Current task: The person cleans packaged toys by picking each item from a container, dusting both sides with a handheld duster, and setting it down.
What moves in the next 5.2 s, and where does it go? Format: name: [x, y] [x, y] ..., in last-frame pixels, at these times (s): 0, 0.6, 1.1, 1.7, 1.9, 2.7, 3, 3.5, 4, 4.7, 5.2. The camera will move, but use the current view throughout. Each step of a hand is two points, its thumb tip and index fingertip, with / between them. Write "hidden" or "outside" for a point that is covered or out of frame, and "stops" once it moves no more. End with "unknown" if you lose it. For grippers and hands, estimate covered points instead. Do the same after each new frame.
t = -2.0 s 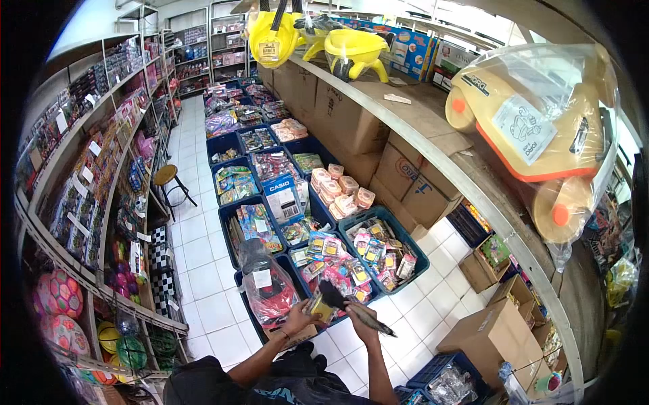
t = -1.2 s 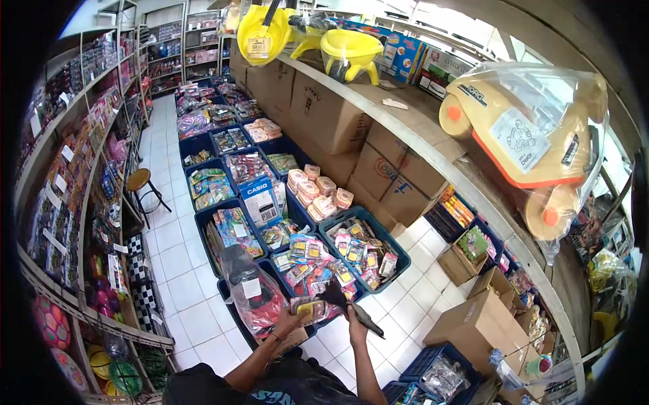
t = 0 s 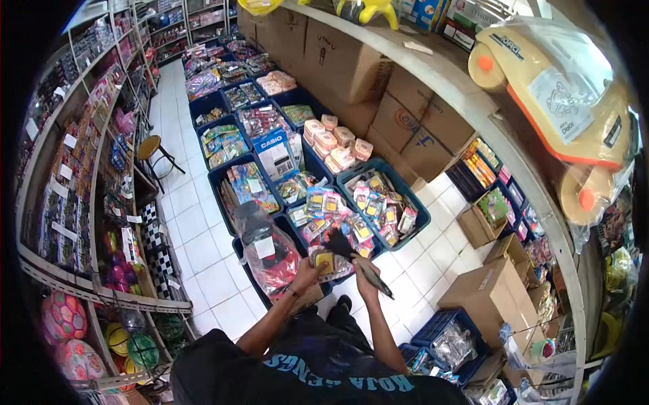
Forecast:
black-bristled hand duster: [358, 262] [340, 268] [332, 278] [345, 268] [356, 267] [344, 268] [323, 274] [330, 274] [333, 276] [345, 267] [356, 260]
pink blister pack with yellow toy: [330, 263] [321, 266] [318, 272] [319, 264] [319, 257] [314, 250] stops
left hand: [327, 262]/[326, 262] [324, 261]/[322, 260] [324, 265]/[324, 262] [315, 265]/[313, 261] [311, 260]/[311, 254] [299, 241]/[310, 245] [302, 244]/[309, 246] [299, 246]/[306, 248] [298, 247]/[308, 247] [296, 244]/[306, 243] [293, 247]/[304, 246]
right hand: [355, 263]/[353, 261] [338, 270]/[336, 266] [330, 280]/[328, 272] [342, 270]/[341, 262] [351, 270]/[351, 259] [343, 278]/[339, 267] [326, 282]/[319, 274] [331, 282]/[323, 271] [335, 284]/[327, 272] [341, 275]/[340, 264] [351, 258]/[353, 251]

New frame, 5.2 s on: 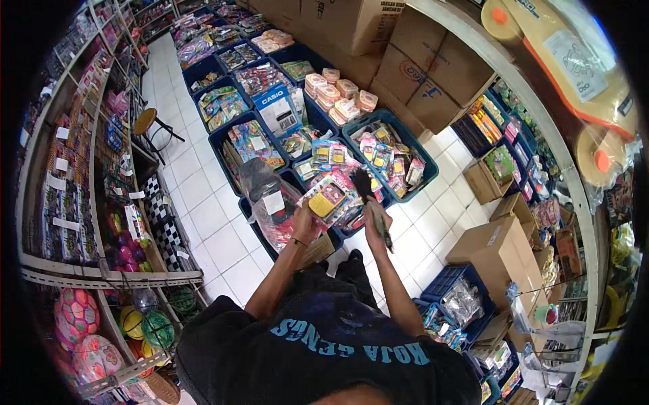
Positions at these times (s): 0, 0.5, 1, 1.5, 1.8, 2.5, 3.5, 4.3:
black-bristled hand duster: [373, 208] [380, 219] [371, 218] [349, 229] [351, 219] [367, 210] [358, 223] [359, 186]
pink blister pack with yellow toy: [327, 201] [322, 197] [321, 194] [320, 194] [323, 191] [324, 197] [319, 204] [323, 215]
right hand: [368, 205]/[370, 198] [379, 215]/[376, 212] [368, 215]/[368, 212] [346, 228]/[343, 223] [344, 217]/[343, 210] [362, 208]/[363, 203] [351, 222]/[348, 218] [352, 188]/[350, 182]

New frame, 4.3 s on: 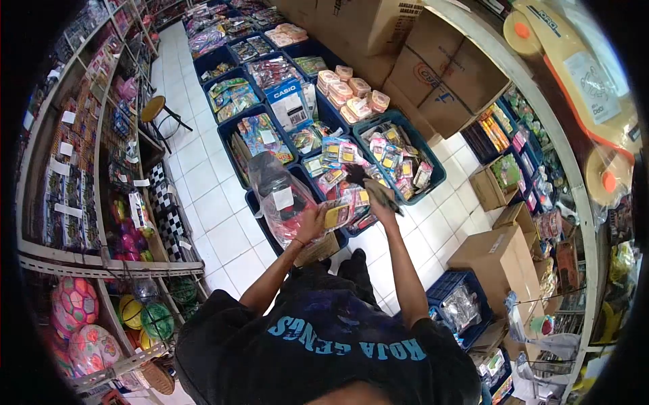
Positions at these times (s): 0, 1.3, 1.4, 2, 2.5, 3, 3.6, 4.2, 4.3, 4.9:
black-bristled hand duster: [373, 188] [361, 210] [366, 210] [372, 224] [383, 233] [404, 241] [400, 246] [395, 241] [383, 240] [383, 242]
pink blister pack with yellow toy: [336, 215] [328, 221] [328, 222] [338, 230] [356, 227] [371, 237] [372, 243] [358, 232] [355, 231] [351, 234]
left hand: [327, 206]/[330, 205] [318, 211]/[319, 215] [319, 212]/[322, 212] [324, 217]/[336, 222] [351, 220]/[360, 220] [371, 237]/[370, 230] [372, 246]/[366, 233] [355, 240]/[351, 228] [353, 236]/[351, 225] [352, 232]/[348, 228]
right hand: [367, 190]/[365, 184] [351, 210]/[349, 204] [358, 209]/[353, 206] [365, 221]/[361, 216] [380, 234]/[379, 225] [398, 240]/[395, 233] [394, 246]/[393, 237] [389, 241]/[389, 236] [378, 240]/[379, 233] [376, 235]/[375, 233]

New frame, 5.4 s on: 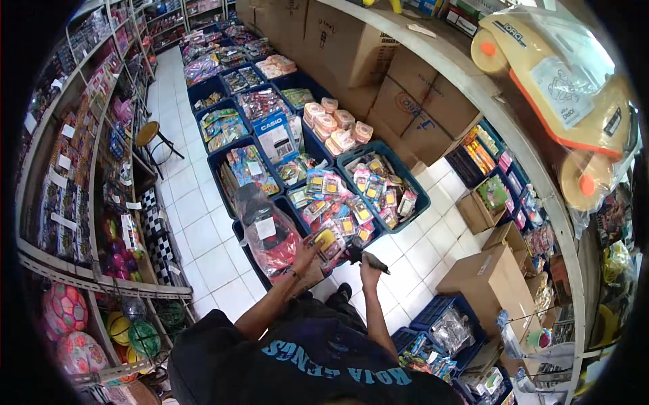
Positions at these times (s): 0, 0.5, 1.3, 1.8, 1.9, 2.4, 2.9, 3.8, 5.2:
black-bristled hand duster: [367, 259] [361, 246] [357, 245] [344, 249] [357, 250] [343, 248] [338, 248] [348, 247] [352, 259]
pink blister pack with yellow toy: [328, 243] [327, 247] [328, 251] [326, 259] [327, 253] [322, 260] [317, 263] [327, 261] [323, 227]
left hand: [322, 242]/[317, 236] [324, 244]/[320, 234] [331, 239]/[329, 234] [330, 248]/[328, 240] [331, 245]/[330, 239] [327, 249]/[321, 243] [326, 250]/[321, 242] [325, 253]/[323, 246] [311, 223]/[317, 222]
right hand: [362, 254]/[362, 253] [359, 243]/[356, 240] [356, 246]/[354, 240] [341, 248]/[338, 241] [354, 249]/[353, 244] [337, 246]/[336, 241] [333, 248]/[334, 240] [344, 248]/[345, 246] [352, 259]/[349, 253]

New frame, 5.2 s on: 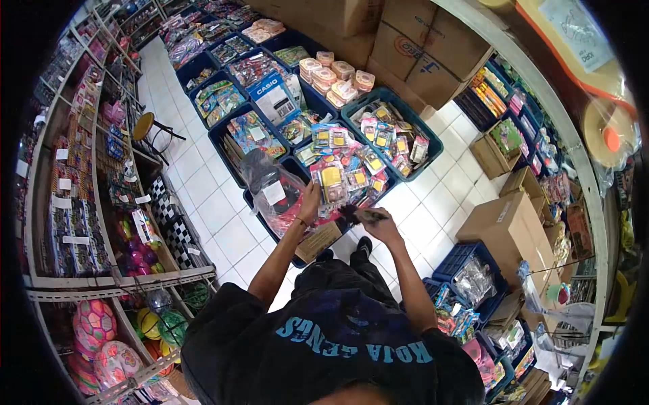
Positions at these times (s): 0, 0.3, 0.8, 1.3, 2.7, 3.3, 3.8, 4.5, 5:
black-bristled hand duster: [365, 216] [371, 206] [375, 220] [390, 212] [399, 182] [365, 198] [366, 198] [354, 206] [346, 219]
pink blister pack with yellow toy: [331, 184] [341, 198] [351, 200] [346, 195] [367, 196] [342, 201] [339, 204] [335, 208] [330, 216]
left hand: [318, 182]/[324, 180] [330, 186]/[336, 182] [340, 205]/[343, 192] [334, 200]/[336, 195] [356, 198]/[358, 201] [332, 200]/[335, 197] [329, 201]/[333, 195] [328, 206]/[329, 200] [325, 213]/[328, 208]
right hand: [365, 216]/[361, 210] [360, 204]/[359, 200] [360, 212]/[362, 211] [386, 201]/[387, 196] [396, 185]/[397, 178] [362, 200]/[363, 195] [366, 201]/[365, 194] [356, 210]/[356, 197] [350, 223]/[346, 211]

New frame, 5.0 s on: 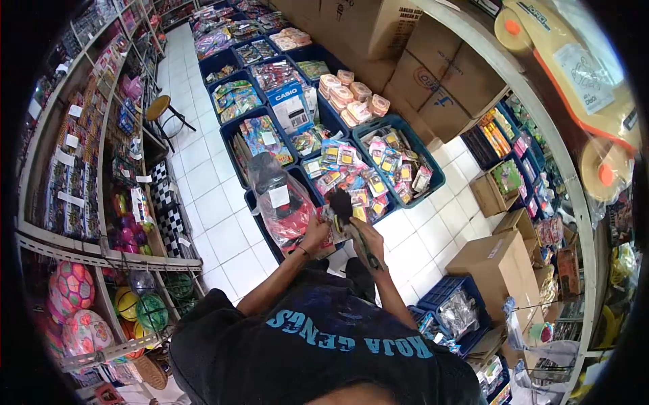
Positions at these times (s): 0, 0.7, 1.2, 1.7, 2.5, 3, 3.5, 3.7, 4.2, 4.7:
black-bristled hand duster: [353, 228] [379, 215] [374, 214] [361, 213] [365, 219] [375, 220] [378, 217] [373, 221] stops
pink blister pack with yellow toy: [335, 225] [345, 216] [341, 215] [340, 217] [341, 215] [344, 208] [341, 207] [339, 206] [335, 203] [327, 201]
left hand: [331, 221]/[334, 217] [331, 217]/[332, 213] [327, 215]/[329, 213] [335, 216]/[337, 214] [334, 214]/[337, 210] [329, 214]/[330, 209] [325, 213]/[327, 207] [327, 211]/[329, 205] [321, 207]/[323, 203] [319, 208]/[321, 203]
right hand: [356, 232]/[354, 221] [376, 219]/[378, 210] [373, 218]/[374, 209] [361, 218]/[360, 210] [365, 222]/[366, 214] [371, 227]/[373, 218] [376, 221]/[379, 211] [372, 226]/[374, 217] [373, 227]/[375, 216] [369, 228]/[370, 218]

